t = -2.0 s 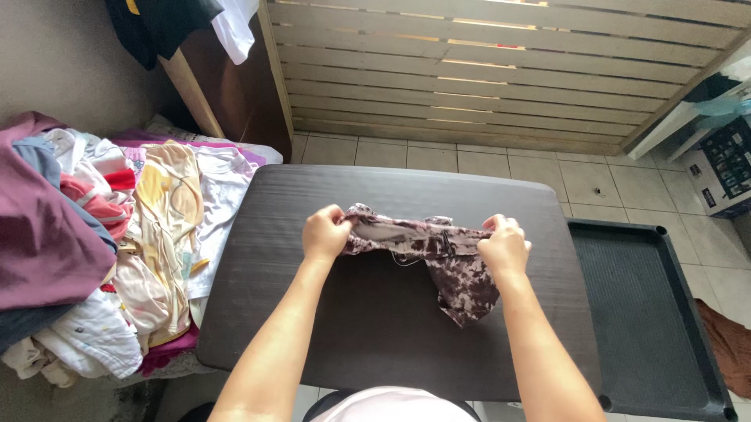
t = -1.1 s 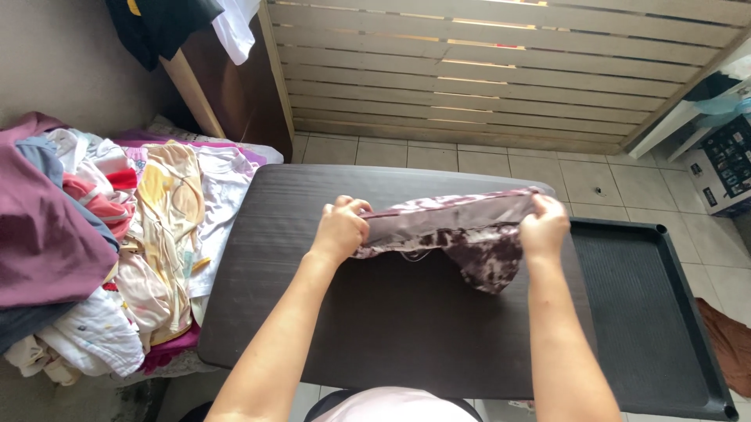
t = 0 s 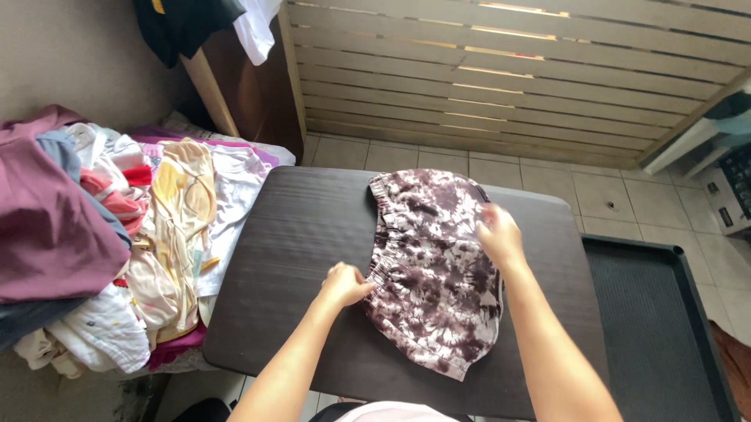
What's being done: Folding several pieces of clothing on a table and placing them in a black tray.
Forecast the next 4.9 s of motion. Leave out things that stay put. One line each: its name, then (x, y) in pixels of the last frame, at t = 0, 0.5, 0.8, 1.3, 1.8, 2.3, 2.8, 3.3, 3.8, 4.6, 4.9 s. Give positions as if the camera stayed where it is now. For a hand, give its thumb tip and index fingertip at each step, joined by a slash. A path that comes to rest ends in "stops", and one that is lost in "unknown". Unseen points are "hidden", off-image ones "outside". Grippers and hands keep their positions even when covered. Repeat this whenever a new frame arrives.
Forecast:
maroon and white tie-dye shorts: (434, 270) (437, 268) (433, 270) (430, 269) (435, 260) (415, 275) (413, 274) (413, 271) (416, 273) (419, 277) (413, 279)
left hand: (373, 288)/(361, 287) (396, 248)/(387, 250) (384, 261)/(372, 256) (371, 283)/(395, 255) (390, 266)/(394, 262) (355, 280)/(354, 280) (355, 273)/(345, 283) (360, 278)/(354, 291) (365, 280)/(350, 285) (363, 255)/(324, 254) (378, 263)/(352, 260)
right hand: (478, 223)/(484, 207) (492, 267)/(500, 276) (498, 272)/(499, 270) (494, 313)/(482, 282) (505, 300)/(500, 290) (457, 257)/(466, 253) (461, 264)/(468, 265) (466, 292)/(477, 296) (496, 286)/(503, 290) (489, 266)/(491, 253) (441, 245)/(426, 216)

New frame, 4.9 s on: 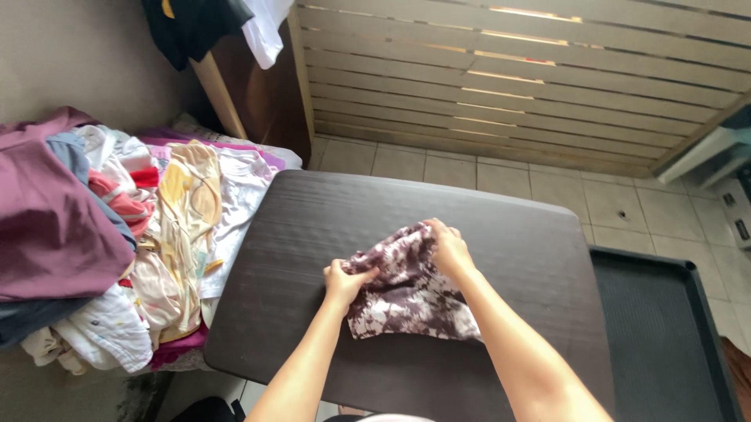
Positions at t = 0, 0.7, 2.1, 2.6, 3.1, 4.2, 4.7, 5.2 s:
maroon and white tie-dye shorts: (411, 287) (412, 278) (420, 277) (418, 278) (423, 278) (413, 263) (411, 265) (413, 271)
left hand: (376, 269)/(350, 265) (360, 259)/(358, 244) (372, 270)/(377, 247) (374, 263)/(374, 246) (390, 244)/(388, 227) (463, 259)/(451, 247) (460, 246)/(459, 243) (450, 305)/(457, 262)
right hand: (441, 253)/(426, 224) (440, 229)/(432, 225) (454, 304)/(462, 316) (459, 327)/(469, 341) (474, 218)/(495, 223) (466, 233)/(472, 229) (480, 241)/(471, 219) (459, 241)/(477, 207)

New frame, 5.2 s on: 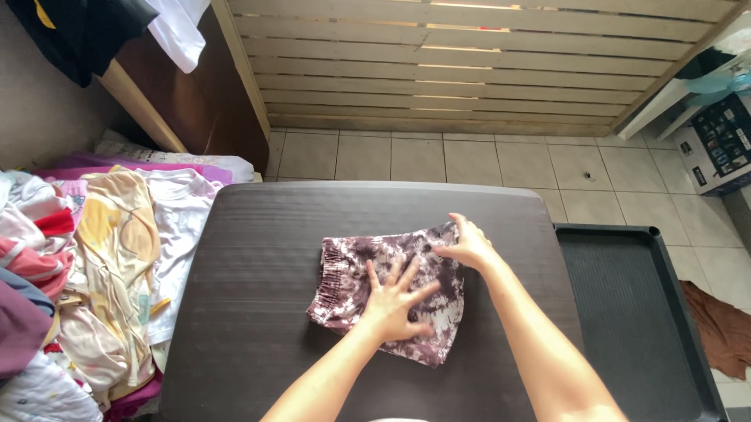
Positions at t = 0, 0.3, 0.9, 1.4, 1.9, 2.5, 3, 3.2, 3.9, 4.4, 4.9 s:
maroon and white tie-dye shorts: (390, 293) (394, 296) (394, 303) (419, 303) (421, 330) (399, 334) (407, 329) (408, 330) (432, 416) (545, 347) (620, 276)
left hand: (432, 331)/(436, 281) (426, 361)/(438, 304) (433, 388)/(438, 336) (429, 350)/(435, 337) (379, 324)/(389, 311) (368, 321)/(348, 315) (398, 326)/(397, 300) (420, 372)/(432, 356) (437, 356)/(433, 315) (513, 309)/(498, 285) (563, 257)/(544, 246)
right hand: (436, 252)/(452, 211) (452, 257)/(454, 239) (478, 296)/(441, 282) (487, 314)/(481, 304) (466, 299)/(463, 270) (442, 287)/(455, 281) (442, 279)/(439, 291) (454, 279)/(419, 283) (448, 395)/(429, 346) (587, 343)/(584, 328) (645, 283)/(660, 268)

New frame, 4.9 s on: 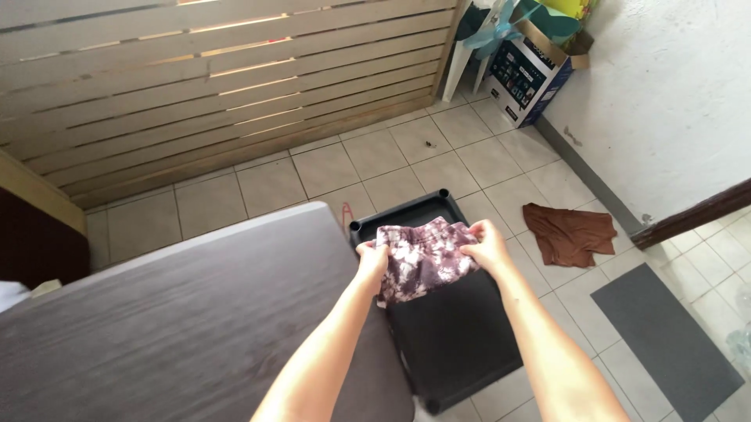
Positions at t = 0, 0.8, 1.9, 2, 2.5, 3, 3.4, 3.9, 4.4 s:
maroon and white tie-dye shorts: (425, 258) (419, 230) (428, 251) stops
mauve drawstring shorts: outside outside outside outside hidden outside outside (84, 412) (64, 420)
left hand: (388, 250)/(373, 244) (390, 235)/(383, 229) outside outside outside outside outside (93, 396)/(47, 385) (48, 405)/(55, 392)
right hand: (462, 248)/(469, 229) (438, 226)/(435, 218) outside outside outside outside (203, 335)/(188, 331) (246, 327)/(275, 309) (215, 341)/(204, 323)

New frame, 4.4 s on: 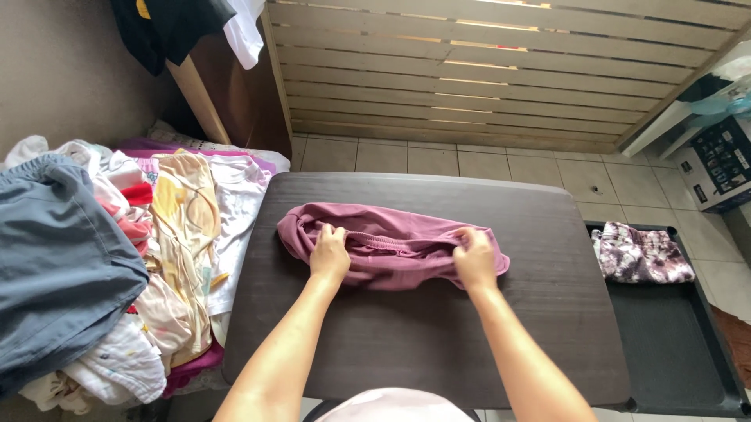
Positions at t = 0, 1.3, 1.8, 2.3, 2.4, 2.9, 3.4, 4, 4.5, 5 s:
mauve drawstring shorts: (393, 246) (413, 249) (417, 249) (431, 284) (446, 280) (425, 253) (436, 246) (447, 223) (432, 255) (436, 262)
left hand: (340, 242)/(342, 236) (351, 232)/(365, 231) (430, 257)/(422, 239) (435, 194)/(456, 210) (431, 183)/(457, 202) (365, 176)/(402, 186) (367, 181)/(370, 196) (382, 246)/(387, 237) (385, 250)/(380, 259) (393, 247)/(381, 238)
right hand: (457, 247)/(454, 232) (505, 223)/(506, 207) (492, 205)/(485, 185) (483, 280)/(480, 289) (461, 304)/(459, 310) (475, 235)/(461, 224) (507, 209)/(505, 205) (513, 275)/(524, 247) (454, 310)/(470, 270) (515, 296)/(517, 287)

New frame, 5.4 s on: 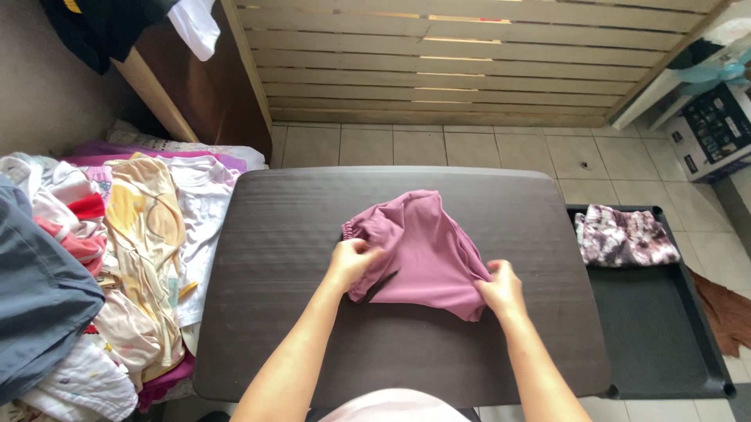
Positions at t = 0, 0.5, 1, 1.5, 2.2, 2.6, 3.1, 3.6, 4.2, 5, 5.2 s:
mauve drawstring shorts: (415, 256) (416, 252) (412, 250) (410, 248) (408, 244) (410, 244) (406, 239) (402, 236) stops
left hand: (383, 253)/(373, 248) (374, 221)/(369, 222) (362, 224)/(344, 226) (372, 224)/(362, 219) (363, 217)/(348, 207) (364, 219)/(352, 206) (363, 212)/(353, 212) (360, 211)/(359, 211) (353, 210)/(326, 196) (404, 242)/(394, 214) (409, 250)/(392, 216)
right hand: (476, 280)/(495, 261) (439, 225)/(464, 208) (440, 202)/(444, 183) (421, 189)/(428, 185) (438, 184)/(440, 176) (431, 196)/(436, 194) (454, 172)/(440, 181) (407, 192)/(413, 188) (434, 199)/(450, 179) (469, 259)/(477, 259) (484, 274)/(491, 268)

